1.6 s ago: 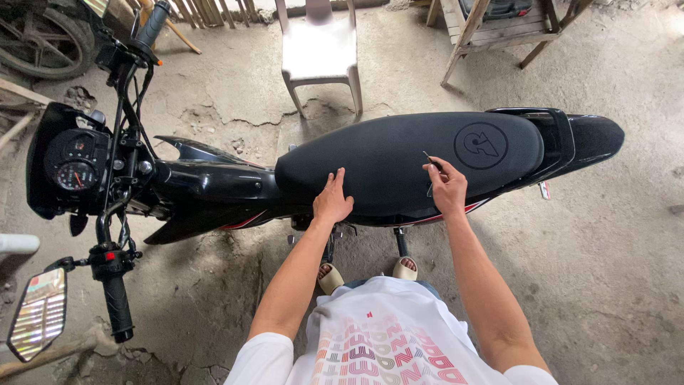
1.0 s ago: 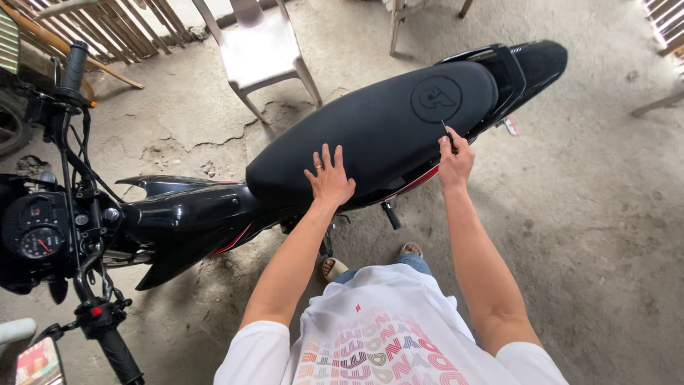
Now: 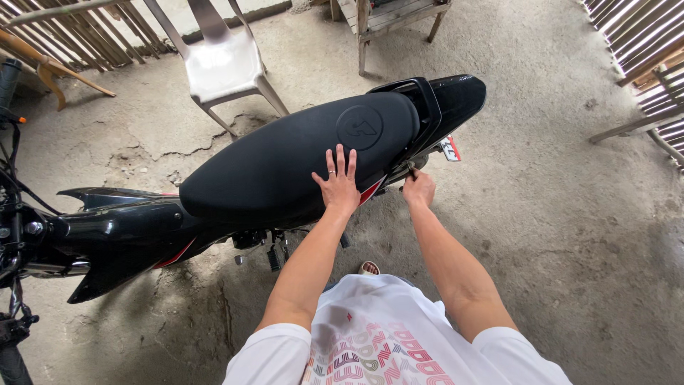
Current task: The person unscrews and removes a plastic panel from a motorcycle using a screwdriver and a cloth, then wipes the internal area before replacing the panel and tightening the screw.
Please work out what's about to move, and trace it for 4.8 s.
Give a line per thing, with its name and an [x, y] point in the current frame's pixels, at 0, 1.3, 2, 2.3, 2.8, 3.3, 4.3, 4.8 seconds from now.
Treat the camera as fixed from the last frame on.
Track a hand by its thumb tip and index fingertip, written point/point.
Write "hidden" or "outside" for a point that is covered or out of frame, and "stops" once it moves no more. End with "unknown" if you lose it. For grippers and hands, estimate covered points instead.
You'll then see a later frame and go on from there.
black hinged motorcycle seat: [299, 160] [299, 160] [123, 138] [76, 171] [161, 201] stops
purple and grey cloth: hidden hidden [252, 175] [252, 175] [255, 164] [183, 176] [196, 199] [215, 210]
left hand: [354, 192]/[353, 149] [356, 182]/[366, 150] [117, 192]/[26, 191] [84, 229]/[19, 247] [131, 201]/[123, 191] [174, 194]/[157, 170] [151, 192]/[143, 181] [199, 206]/[197, 196]
right hand: [410, 173]/[411, 168] [408, 165]/[424, 165] [281, 194]/[279, 184] [244, 192]/[242, 187] [250, 194]/[248, 175] [179, 167]/[174, 157] [211, 202]/[212, 195] [241, 156]/[243, 157]

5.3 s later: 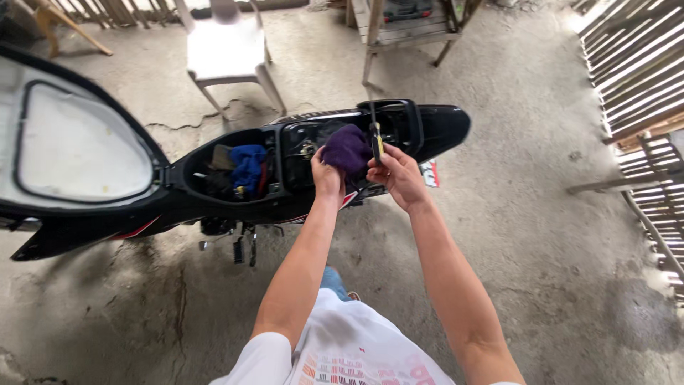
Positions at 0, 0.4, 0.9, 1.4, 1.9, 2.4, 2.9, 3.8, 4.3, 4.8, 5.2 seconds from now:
purple and grey cloth: [346, 149] [438, 95] [495, 25] outside outside outside [199, 38] [149, 108] [166, 120] [179, 122] [118, 81]
yellow and black screwdriver: [376, 139] [467, 95] [518, 7] outside outside outside [194, 7] [115, 121] [137, 137] [152, 132] [94, 112]
left hand: [334, 148]/[328, 143] [436, 84]/[441, 71] [492, 18]/[495, 1] outside outside [273, 16]/[275, 9] [205, 63]/[202, 47] [151, 119]/[137, 113] [169, 127]/[156, 126] [181, 129]/[169, 127] [113, 92]/[96, 85]
right hand: [384, 155]/[375, 144] [457, 126]/[452, 107] [505, 32]/[506, 25] outside outside outside outside/[206, 9] [117, 118]/[126, 117] [135, 139]/[142, 136] [146, 130]/[157, 130] [88, 109]/[105, 112]

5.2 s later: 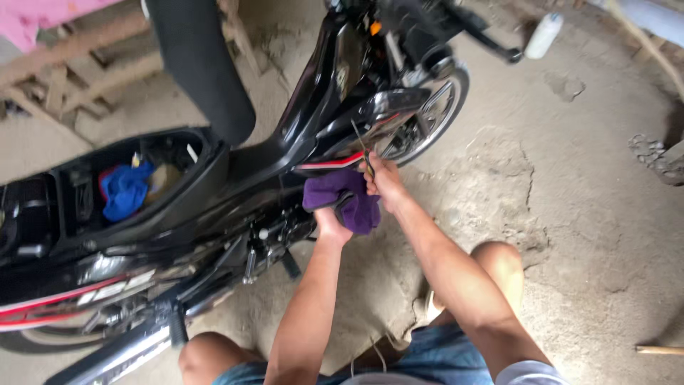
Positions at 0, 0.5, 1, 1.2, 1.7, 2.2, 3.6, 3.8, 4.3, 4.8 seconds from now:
purple and grey cloth: [343, 199] [358, 116] [360, 108] [359, 110] [362, 107] [402, 120] [388, 108] [381, 110] [387, 110] [383, 105]
yellow and black screwdriver: [366, 154] [384, 79] [386, 81] [385, 83] [386, 83] [387, 77] [382, 72] stops
left hand: [327, 174]/[358, 170] [338, 98]/[366, 95] [343, 90]/[369, 84] [344, 92]/[368, 88] [348, 92]/[373, 89] [387, 91]/[396, 89] [381, 80]/[384, 81] [366, 82]/[365, 84] [352, 69]/[311, 31] [356, 67]/[322, 49]
right hand: [372, 152]/[362, 168] [388, 73]/[385, 93] [389, 72]/[386, 92] [388, 75]/[385, 94] [388, 72]/[387, 89] [398, 78]/[392, 82] [393, 67]/[396, 77] [383, 74]/[390, 83] [377, 70]/[393, 81] [381, 79]/[401, 74]

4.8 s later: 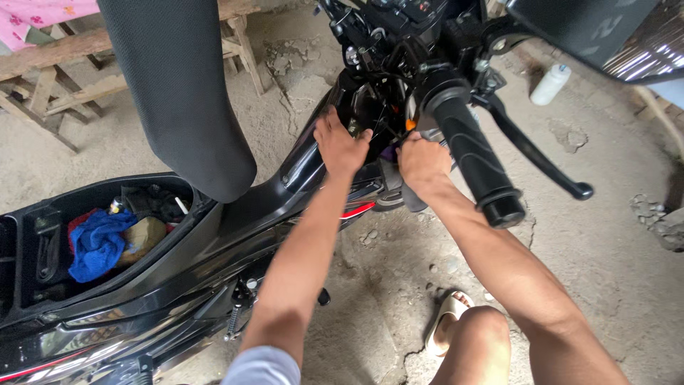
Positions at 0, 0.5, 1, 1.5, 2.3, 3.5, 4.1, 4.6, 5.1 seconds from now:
purple and grey cloth: [399, 176] [408, 171] [412, 182] [417, 163] [397, 146] [375, 206] [371, 206] stops
yellow and black screwdriver: [399, 140] [403, 142] [407, 142] [405, 137] hidden [414, 151] [408, 140] [402, 144] [402, 142]
left hand: [373, 133]/[336, 110] [408, 155]/[411, 158] [403, 149]/[408, 155] [409, 135]/[415, 144] [381, 137]/[412, 136] [370, 171]/[370, 177] [376, 184]/[362, 153] stops
right hand: [399, 150]/[421, 145] [420, 133]/[416, 138] [418, 144]/[426, 138] [415, 148]/[414, 144] [403, 168]/[405, 148] [421, 142]/[412, 158] [413, 137]/[416, 151] [405, 144]/[409, 153] [401, 144]/[412, 152]

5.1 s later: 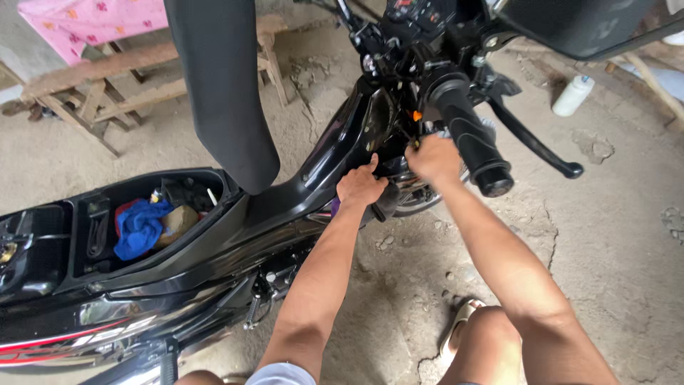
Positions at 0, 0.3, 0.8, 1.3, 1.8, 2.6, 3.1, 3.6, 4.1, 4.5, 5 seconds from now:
purple and grey cloth: [378, 201] [379, 204] [378, 206] [362, 207] [366, 205] [388, 205] [387, 202] [411, 176] [405, 189] [409, 182] [412, 194]
yellow and black screwdriver: [413, 142] [413, 143] [416, 147] [424, 146] [412, 141] [410, 140] [413, 144] [428, 153] [427, 153] [418, 144] [425, 153]
left hand: [387, 182]/[376, 156] [384, 183]/[374, 155] [388, 185]/[374, 152] [385, 174]/[376, 156] [392, 169]/[383, 159] [406, 166]/[396, 171] [399, 163]/[387, 167] [413, 136]/[415, 148] [420, 147]/[414, 162] [412, 143]/[413, 149] [422, 152]/[423, 158]
right hand: [411, 144]/[422, 151] [416, 141]/[415, 157] [413, 138]/[408, 158] [420, 129]/[415, 152] [406, 149]/[422, 151] [419, 155]/[422, 151] [411, 153]/[416, 160] [425, 139]/[422, 142] [424, 145]/[424, 156] [425, 143]/[430, 152] [427, 156]/[432, 164]

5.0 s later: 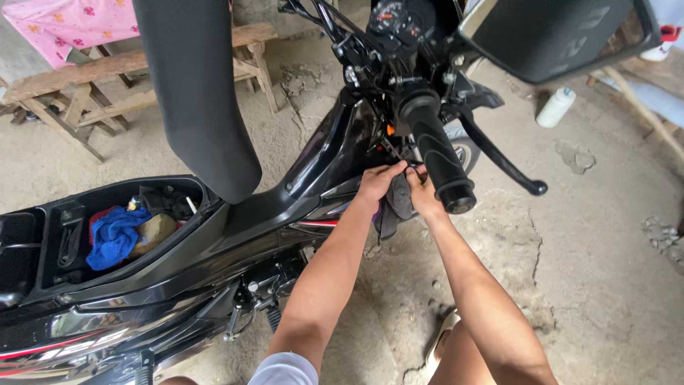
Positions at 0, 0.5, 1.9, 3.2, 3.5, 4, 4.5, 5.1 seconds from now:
yellow and black screwdriver: [406, 164] [397, 153] [412, 170] [404, 169] [408, 177] [404, 172] stops
right hand: [408, 167]/[413, 175] [406, 163]/[406, 164] [409, 178]/[416, 168] [412, 176]/[415, 190] [409, 189]/[419, 184] [412, 181]/[419, 172] [414, 176]/[414, 184] [415, 182]/[412, 184]

